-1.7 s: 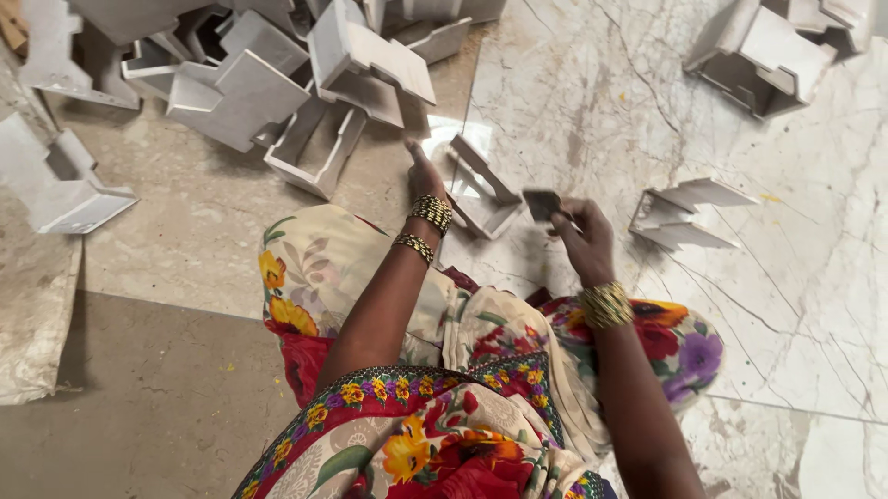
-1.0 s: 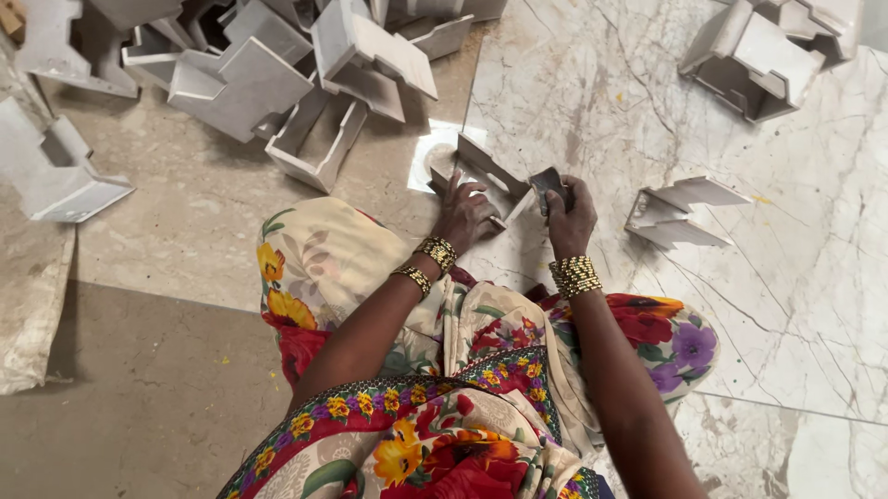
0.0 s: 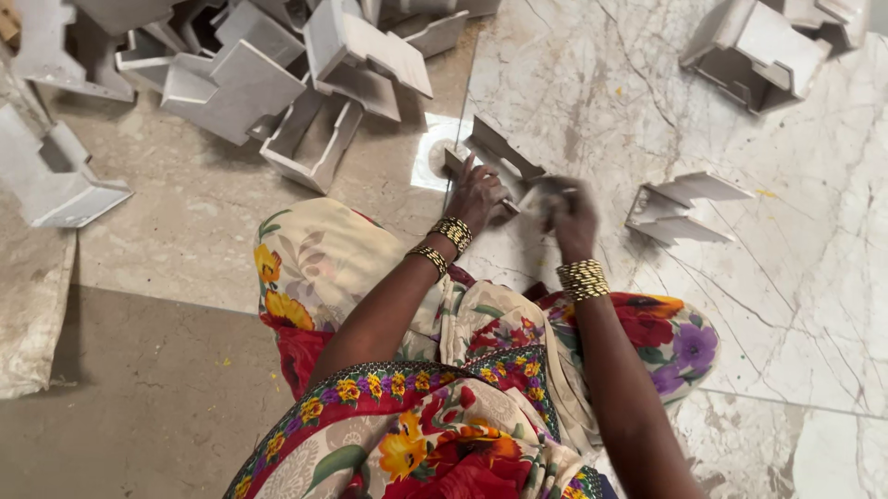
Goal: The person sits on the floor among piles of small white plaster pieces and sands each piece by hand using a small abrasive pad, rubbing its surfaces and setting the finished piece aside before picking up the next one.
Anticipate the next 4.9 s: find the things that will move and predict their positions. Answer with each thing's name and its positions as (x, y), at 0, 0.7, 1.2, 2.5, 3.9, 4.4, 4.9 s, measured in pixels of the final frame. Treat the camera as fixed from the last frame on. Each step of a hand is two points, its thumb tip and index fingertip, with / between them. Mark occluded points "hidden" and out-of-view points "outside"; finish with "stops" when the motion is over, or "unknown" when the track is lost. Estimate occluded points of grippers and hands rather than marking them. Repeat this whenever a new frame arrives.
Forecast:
white U-shaped notched holder: (495, 171) (496, 162) (491, 160) (492, 173) (513, 184) (506, 180) (506, 172)
small dark abrasive pad: (552, 194) (583, 154) (569, 193) (560, 187) (489, 197) (549, 162) (510, 174)
left hand: (504, 203)/(509, 194) (537, 204)/(528, 184) (532, 201)/(523, 178) (510, 217)/(518, 190) (459, 154)/(515, 171) (486, 156)/(505, 155) (483, 152)/(518, 154)
right hand: (547, 205)/(545, 191) (581, 146)/(587, 142) (568, 198)/(574, 188) (559, 186)/(553, 183) (494, 211)/(498, 174) (538, 167)/(547, 151) (535, 170)/(530, 152)

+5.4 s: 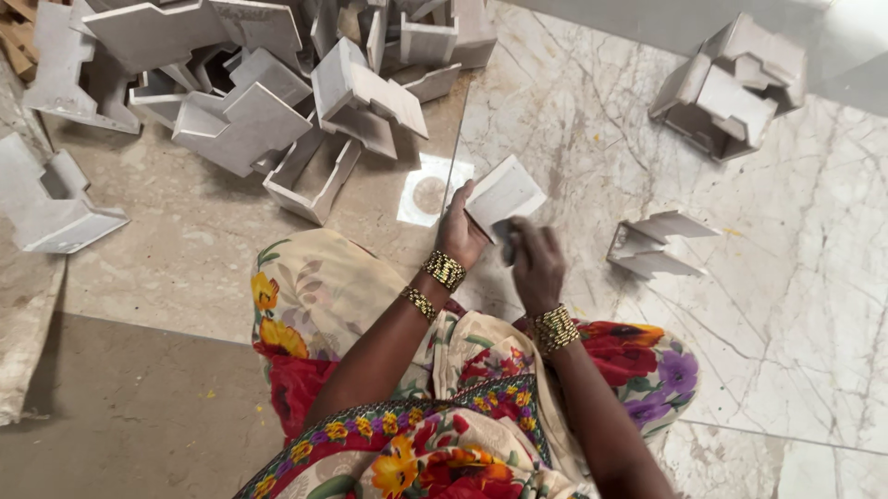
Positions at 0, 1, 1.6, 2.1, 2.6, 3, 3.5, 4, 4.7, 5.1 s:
white U-shaped notched holder: (505, 202) (483, 176) (518, 207) (503, 219) (517, 211) (508, 196) (498, 189) (494, 188) (519, 241) (526, 239)
small dark abrasive pad: (505, 238) (535, 208) (488, 228) (547, 195) (567, 205) (565, 205) (563, 213) (576, 217) (513, 226) (532, 211)
left hand: (470, 183)/(493, 178) (522, 235)/(507, 232) (477, 193)/(507, 189) (497, 194)/(502, 218) (471, 183)/(490, 183) (453, 180)/(474, 179) (429, 177)/(452, 172) (418, 172)/(450, 164) (476, 198)/(481, 184) (502, 261)/(498, 203)
right hand: (530, 227)/(529, 209) (543, 208)/(546, 193) (523, 214)/(528, 199) (550, 195)/(556, 182) (557, 218)/(564, 199) (555, 209)/(570, 195) (563, 210)/(580, 197) (582, 211)/(594, 200) (516, 224)/(518, 213) (533, 204)/(532, 192)

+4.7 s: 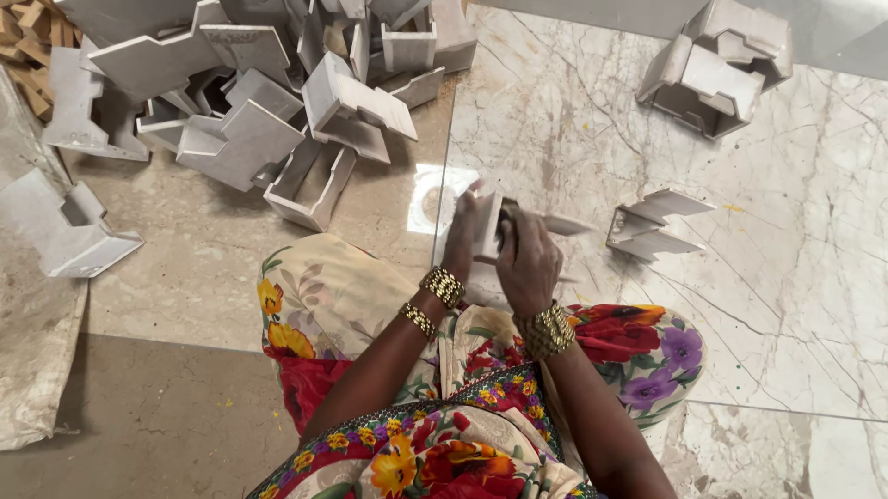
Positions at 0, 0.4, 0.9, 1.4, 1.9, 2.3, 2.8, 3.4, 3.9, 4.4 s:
white U-shaped notched holder: (516, 236) (522, 232) (522, 222) (508, 231) (502, 243) (469, 225) (470, 216) (487, 221) stops
small dark abrasive pad: (506, 219) (523, 203) (578, 190) (597, 203) (484, 212) hidden hidden hidden (488, 244) (499, 233)
left hand: (469, 195)/(475, 184) (499, 254)/(492, 200) (480, 225)/(477, 195) (449, 205)/(484, 209) (468, 212)/(446, 208) (450, 202)/(438, 183) (455, 178)/(450, 171) (468, 194)/(464, 190) (450, 179)/(470, 175) (471, 186)/(471, 175)
right hand: (509, 217)/(510, 206) (524, 196)/(522, 185) (587, 184)/(592, 174) (593, 199)/(595, 195) (481, 221)/(482, 203) (448, 216)/(452, 191) (483, 272)/(484, 243) (464, 236)/(468, 212) (496, 246)/(495, 232) (515, 256)/(489, 244)

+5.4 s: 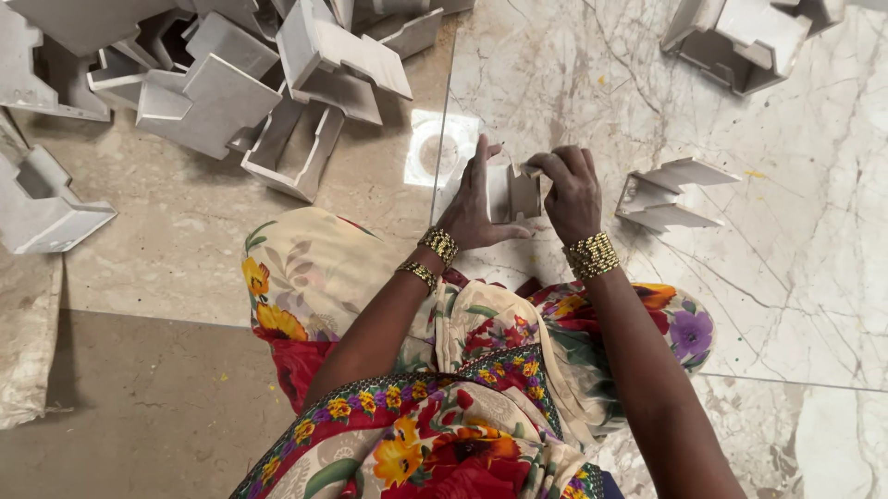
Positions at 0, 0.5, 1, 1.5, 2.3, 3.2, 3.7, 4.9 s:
white U-shaped notched holder: (511, 193) (513, 187) (511, 183) (478, 156) (450, 165) (443, 172) (483, 191) (462, 159)
small dark abrasive pad: (529, 171) (567, 212) (492, 218) (509, 201) (466, 196) (539, 197) hidden (516, 242)
left hand: (526, 234)/(477, 137) (517, 224)/(482, 143) (512, 219)/(482, 147) (510, 182)/(433, 129) (462, 186)/(412, 136) (399, 164)/(413, 140) (466, 184)/(443, 146) (381, 153)/(415, 118)
right hand: (559, 177)/(534, 160) (581, 225)/(554, 212) (518, 219)/(497, 206) (518, 202)/(518, 190) (478, 205)/(474, 190) (544, 201)/(546, 201) (485, 221)/(483, 209) (531, 237)/(527, 224)

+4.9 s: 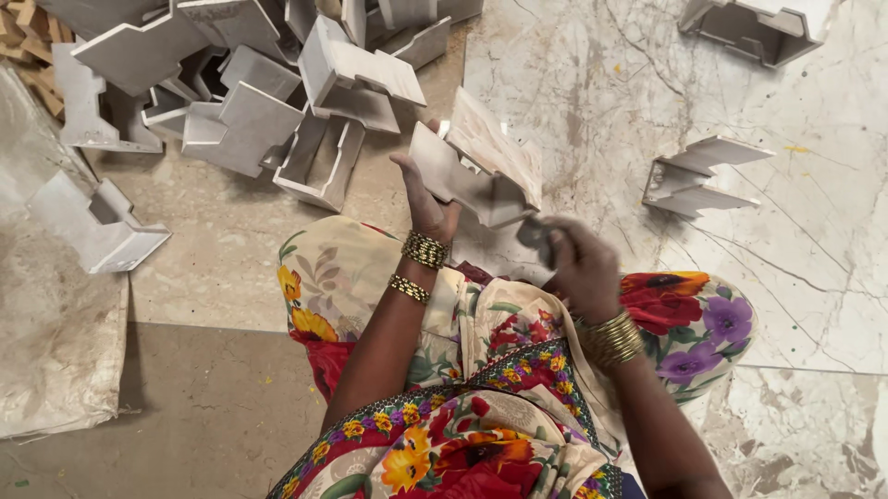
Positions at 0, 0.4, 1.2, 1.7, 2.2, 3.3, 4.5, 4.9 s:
white U-shaped notched holder: (479, 161) (487, 184) (491, 175) (513, 168) (467, 165) (475, 187) (465, 184) (459, 185)
small dark abrasive pad: (538, 238) (546, 208) hidden hidden (567, 197) (520, 194) (542, 185) (509, 206)
left hand: (400, 161)/(431, 125) (429, 162)/(457, 140) (518, 149)/(452, 145) (533, 148)/(470, 139) (420, 142)/(434, 108) (513, 224)/(487, 154) (501, 223)/(479, 157) (493, 222)/(476, 157)
right hand: (553, 233)/(549, 220) (552, 201)/(557, 189) (519, 190)/(520, 183) (491, 218)/(492, 213) (572, 202)/(571, 198) (525, 185)/(520, 180) (550, 193)/(540, 186) (520, 208)/(514, 202)

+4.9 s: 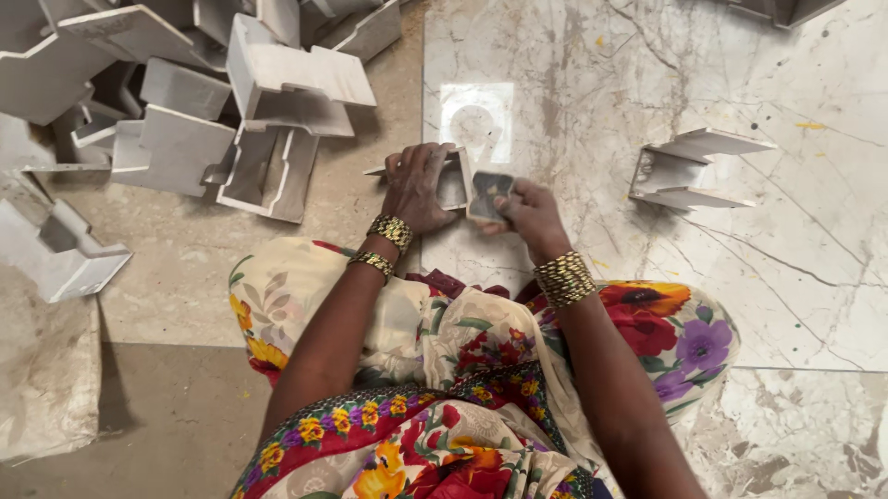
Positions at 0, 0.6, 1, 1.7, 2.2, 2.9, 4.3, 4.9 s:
white U-shaped notched holder: (433, 177) (444, 187) (449, 165) (424, 160) (458, 171) (449, 155) (495, 168) (485, 195)
small dark abrasive pad: (490, 195) (506, 162) (495, 186) (474, 189) (485, 136) (523, 177) (512, 202) (486, 131)
left hand: (473, 215)/(450, 145) (458, 208)/(459, 159) (461, 231)/(451, 171) (452, 217)/(423, 178) (481, 234)/(462, 200) (460, 197)/(462, 183) (470, 144)/(465, 120) (470, 193)/(472, 143)
right hand: (502, 197)/(496, 190) (518, 168)/(516, 151) (491, 192)/(495, 183) (476, 200)/(473, 188) (500, 145)/(493, 127) (535, 183)/(531, 168) (523, 203)/(511, 190) (515, 148)/(491, 118)

